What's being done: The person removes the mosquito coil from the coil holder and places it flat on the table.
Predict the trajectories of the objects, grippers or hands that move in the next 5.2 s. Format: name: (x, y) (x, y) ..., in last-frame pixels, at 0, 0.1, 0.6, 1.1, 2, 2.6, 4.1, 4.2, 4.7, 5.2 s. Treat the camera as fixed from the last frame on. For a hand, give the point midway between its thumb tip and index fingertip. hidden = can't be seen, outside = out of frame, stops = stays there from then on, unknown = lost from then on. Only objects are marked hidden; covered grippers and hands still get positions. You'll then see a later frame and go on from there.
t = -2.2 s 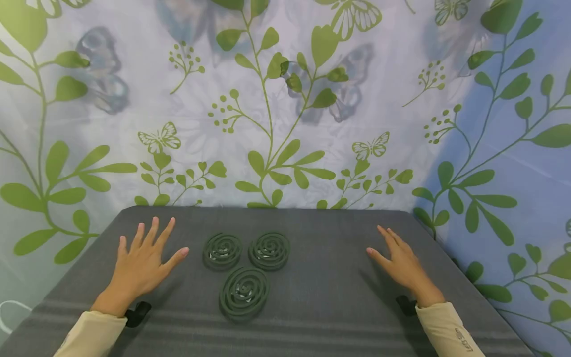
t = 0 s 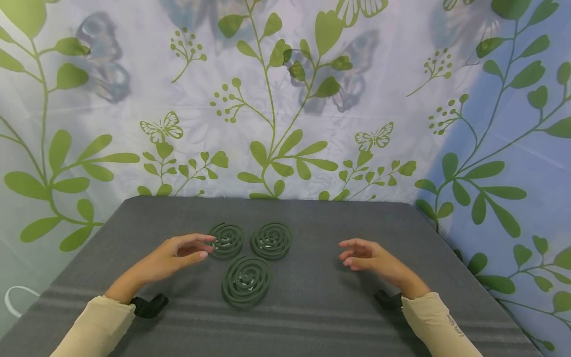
green spiral mosquito coil: (246, 280) (246, 280) (246, 280) (246, 280) (246, 280) (246, 280) (247, 273) (247, 271) (255, 259) (266, 252)
left hand: (214, 248) (215, 249) (222, 263) (226, 271) (228, 275) (230, 274) (234, 269) (234, 268) (240, 257) (253, 250)
right hand: (348, 255) (345, 255) (328, 263) (317, 266) (292, 267) (278, 269) (271, 269) (272, 268) (277, 257) (289, 252)

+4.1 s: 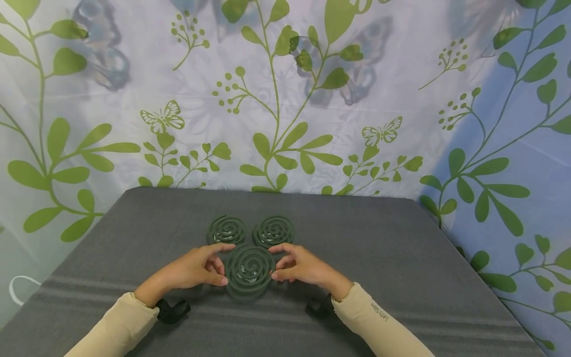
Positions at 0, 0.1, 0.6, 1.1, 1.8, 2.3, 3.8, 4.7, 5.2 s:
green spiral mosquito coil: (250, 269) (250, 266) (258, 255) (270, 248) (292, 242) (308, 235) (331, 232) stops
left hand: (236, 264) (236, 263) (243, 252) (256, 246) (277, 239) (295, 235) (323, 235) (322, 240) (323, 244)
right hand: (274, 265) (275, 264) (280, 253) (292, 248) (314, 240) (329, 234) (354, 232) (352, 234) (352, 238)

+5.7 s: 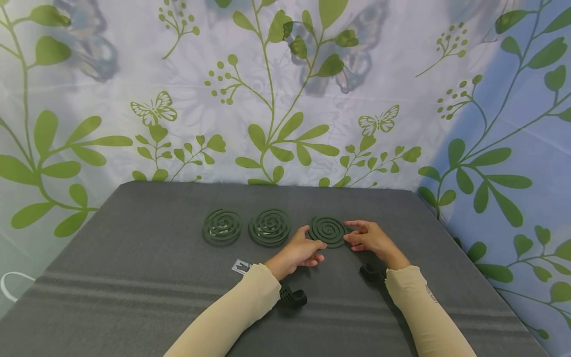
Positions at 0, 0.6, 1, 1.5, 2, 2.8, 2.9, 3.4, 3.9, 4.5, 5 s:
left hand: (321, 236) (334, 232) (333, 232) (315, 223) (297, 225) (269, 215) (267, 213) (263, 210) (260, 211) (254, 214) (256, 221)
right hand: (349, 232) (346, 226) (340, 224) (332, 222) (320, 224) (303, 221) (301, 220) (295, 219) (289, 221) stops

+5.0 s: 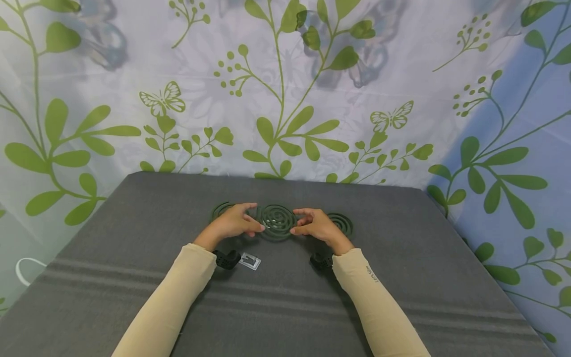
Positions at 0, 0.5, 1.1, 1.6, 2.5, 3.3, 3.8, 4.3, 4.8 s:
green spiral mosquito coil: (277, 219) (277, 219) (277, 214) (281, 201) (293, 197) (313, 206) (325, 215) (336, 218) (348, 219)
left hand: (263, 216) (265, 217) (265, 211) (270, 198) (282, 194) (301, 206) (314, 212) (327, 216) (339, 217)
right hand: (296, 221) (296, 220) (298, 214) (303, 202) (317, 197) (335, 207) (347, 213) (360, 216) (371, 218)

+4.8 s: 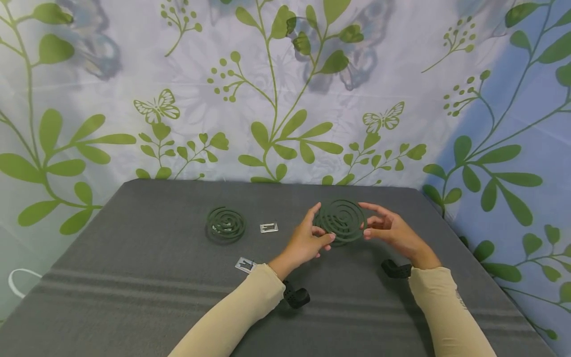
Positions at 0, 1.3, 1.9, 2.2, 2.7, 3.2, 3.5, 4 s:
green spiral mosquito coil: (342, 220) (373, 225) (376, 228) (377, 228) (375, 230) stops
left hand: (333, 219) (361, 228) (366, 232) (366, 233) (367, 235) (370, 238) stops
right hand: (366, 219) (396, 227) (398, 229) (397, 229) (398, 231) (397, 233) (397, 234) (396, 223)

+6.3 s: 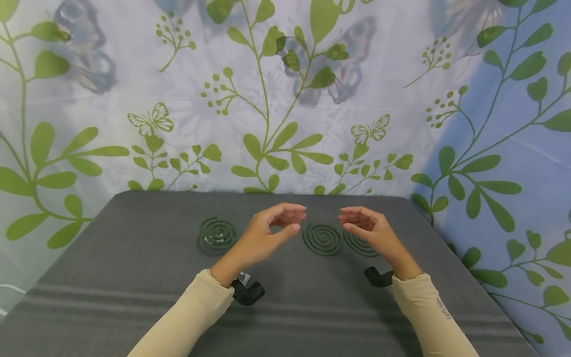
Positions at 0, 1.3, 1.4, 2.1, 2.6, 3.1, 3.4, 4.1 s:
left hand: (308, 221) (259, 232) (254, 229) (221, 216) (206, 216) (203, 225) (204, 228) (207, 234)
right hand: (346, 221) (311, 230) (308, 230) (292, 233) (281, 235) (267, 236) (258, 237) (245, 231)

